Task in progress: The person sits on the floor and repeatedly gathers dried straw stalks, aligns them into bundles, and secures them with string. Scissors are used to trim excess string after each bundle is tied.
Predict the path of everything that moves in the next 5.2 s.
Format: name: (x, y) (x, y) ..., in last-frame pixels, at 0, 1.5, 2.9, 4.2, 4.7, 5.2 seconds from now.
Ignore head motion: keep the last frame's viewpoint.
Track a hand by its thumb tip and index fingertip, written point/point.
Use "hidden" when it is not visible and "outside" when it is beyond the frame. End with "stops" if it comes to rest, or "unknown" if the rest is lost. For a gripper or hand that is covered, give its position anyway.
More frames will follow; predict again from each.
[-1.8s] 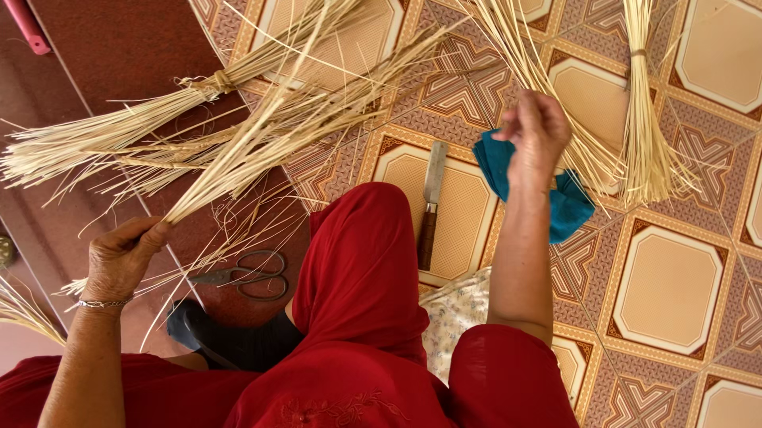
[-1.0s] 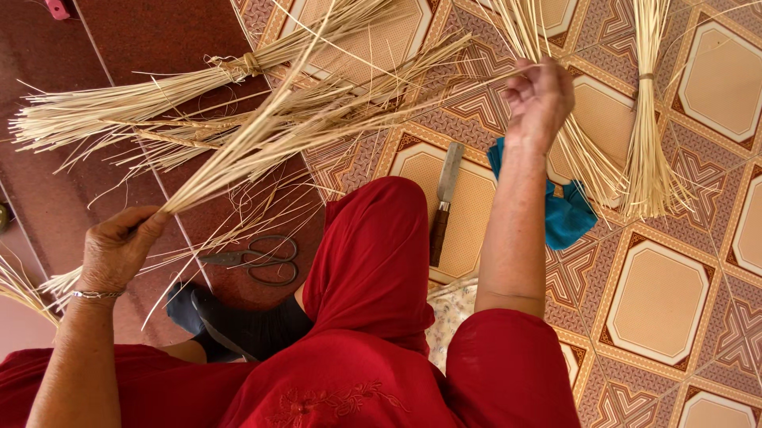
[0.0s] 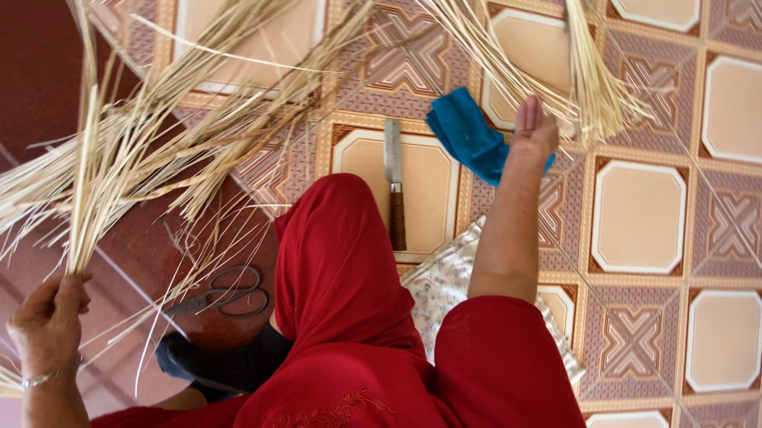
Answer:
large untied bunch of straw stalks: (90, 214) (226, 208) (91, 200) (89, 244) (128, 219) (211, 169)
left hand: (74, 284)/(87, 285) (151, 255)/(151, 246) (73, 269)/(77, 266) (88, 281)/(85, 290) (101, 274)/(102, 277) (163, 227)/(167, 219)
right hand: (560, 114)/(542, 96) (386, 74)/(369, 55) (518, 103)/(520, 98) (570, 131)/(569, 121) (594, 96)/(604, 77) (396, 83)/(394, 72)

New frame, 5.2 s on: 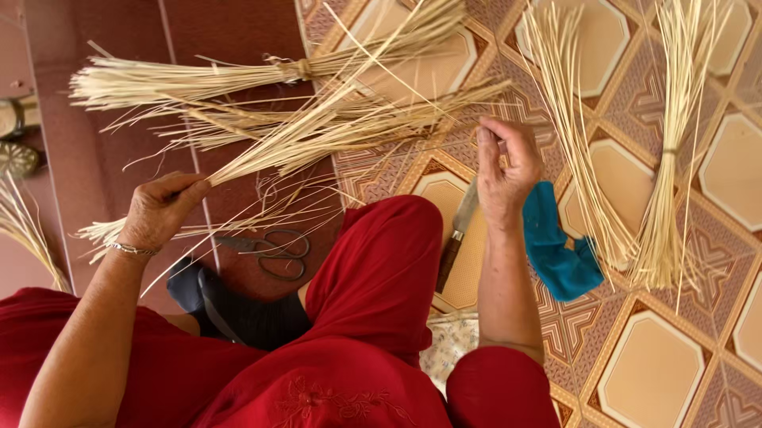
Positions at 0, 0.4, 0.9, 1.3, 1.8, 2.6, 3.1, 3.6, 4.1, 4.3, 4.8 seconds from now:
large untied bunch of straw stalks: (268, 149) (258, 152) (245, 141) (269, 119) (324, 143) (325, 134) (328, 112) (277, 50) (278, 55) (307, 27) (330, 26)
left hand: (205, 189)/(209, 182) (196, 194)/(199, 185) (190, 179)/(197, 176) (224, 158)/(216, 137) (276, 184)/(279, 168) (253, 214)/(255, 206) (269, 208)/(273, 207) (277, 134)/(260, 79) (292, 118)/(279, 98) (301, 123)/(277, 84) (263, 117)/(246, 97)
right hand: (483, 131)/(486, 123) (440, 81)/(438, 80) (408, 121)/(404, 116) (278, 180)/(274, 155) (307, 153)/(301, 154) (331, 118)/(332, 123) (320, 102)/(315, 98) (246, 58)/(254, 51) (250, 82)/(251, 71) (258, 75)/(259, 73) outside

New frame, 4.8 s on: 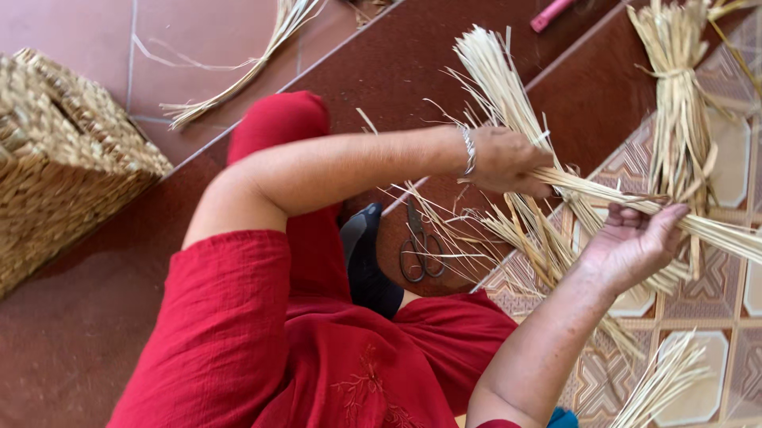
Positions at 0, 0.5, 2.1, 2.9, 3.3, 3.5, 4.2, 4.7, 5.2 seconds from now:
large untied bunch of straw stalks: (649, 207) outside hidden hidden hidden hidden hidden hidden hidden
small bunch of thin straw strands: (435, 220) (435, 220) (435, 220) (435, 220) (428, 185) (430, 184) (459, 168) (456, 143) (476, 147)
dark metal scissors: (419, 244) (419, 244) (430, 231) (445, 232) (442, 238) (443, 240) (445, 230) (448, 242) (433, 247)
left hand: (540, 200)/(534, 174) (251, 3)/(258, 10) unknown
right hand: (691, 206)/(679, 196) (488, 106)/(476, 106) (435, 246)/(429, 245) (429, 258)/(444, 243) (443, 266)/(447, 246) (445, 265)/(448, 243) (436, 257)/(451, 248) (443, 263)/(451, 256) (439, 262)/(445, 253)

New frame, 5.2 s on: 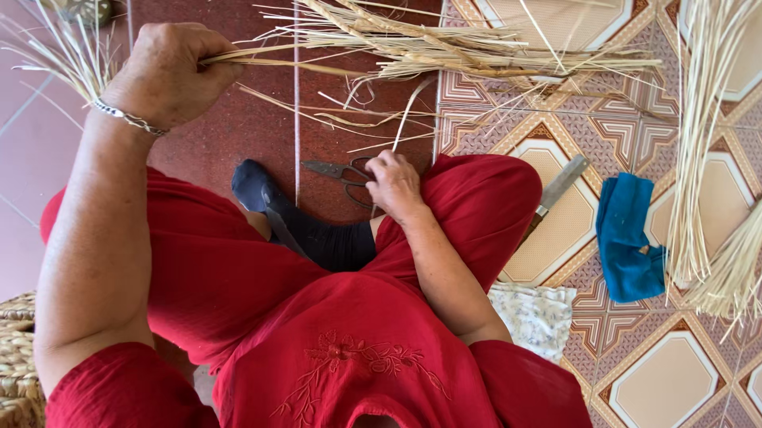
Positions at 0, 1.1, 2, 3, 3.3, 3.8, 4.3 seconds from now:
small bunch of thin straw strands: (256, 56) (300, 103) (299, 62) (316, 47) (360, 70) (348, 94) (335, 98)
dark metal scissors: (345, 175) (354, 188) stops
left hand: (239, 68)/(233, 62) (250, 113)/(251, 107) (277, 87)/(288, 92) (318, 50)/(333, 63) (359, 71)/(375, 79) (344, 119)/(354, 130) (320, 138)/(315, 151)
right hand: (370, 180)/(368, 169) (372, 100)/(360, 92) (450, 104)/(441, 97) (413, 104)/(402, 104) (398, 140)/(357, 134) (392, 148)/(378, 146) (346, 148)/(344, 140)

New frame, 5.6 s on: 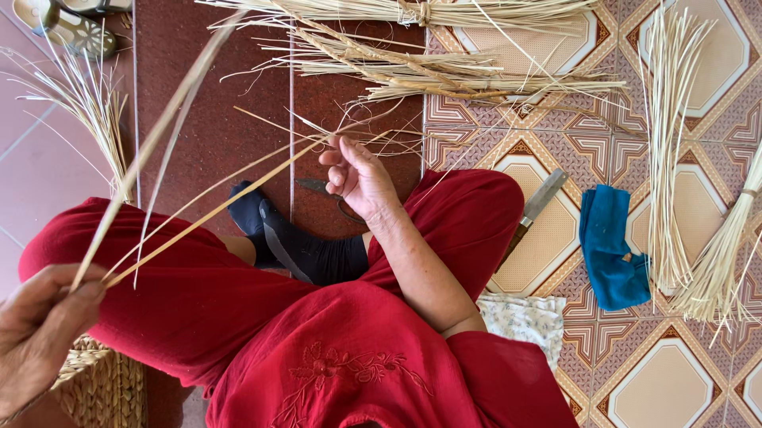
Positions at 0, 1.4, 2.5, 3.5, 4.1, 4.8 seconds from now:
small bunch of thin straw strands: (149, 160) (297, 110) (209, 118) (237, 116) (240, 67) (331, 86)
left hand: (83, 292)/(99, 277) (321, 160)/(318, 157) (224, 164)/(226, 165) (251, 149)/(254, 154) (266, 115)/(271, 113) (335, 136)/(345, 133)
right hand: (347, 138)/(332, 142) (349, 151)/(346, 148) (630, 183)/(633, 179) (660, 205)/(673, 206) (514, 88)/(516, 91) (435, 85)/(428, 90)

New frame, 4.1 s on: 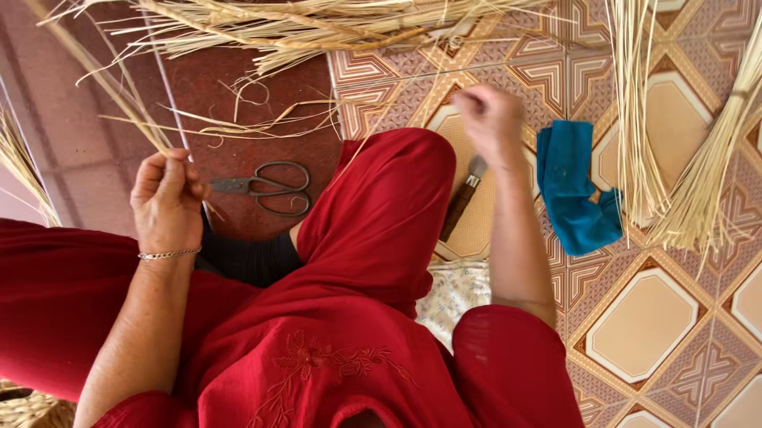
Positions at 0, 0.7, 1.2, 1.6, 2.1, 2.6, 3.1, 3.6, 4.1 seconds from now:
small bunch of thin straw strands: (125, 107) (249, 113) (313, 109) (337, 114) (339, 119) (329, 132) (329, 129) (313, 116) (307, 118)
left hand: (171, 159)/(177, 155) (262, 169)/(274, 164) (299, 172)/(309, 165) (304, 184)/(305, 173) (286, 153)/(277, 147) (288, 200)/(284, 194) (295, 219)/(293, 206) (280, 135)/(269, 122) (291, 88)/(290, 93)
right hand: (461, 98)/(465, 100) (370, 104)/(364, 109) (320, 130)/(313, 121) (319, 136)/(318, 133) (322, 136)/(320, 132) (328, 125)/(330, 119) (316, 133)/(318, 118) (302, 147)/(300, 135) (310, 148)/(300, 137)

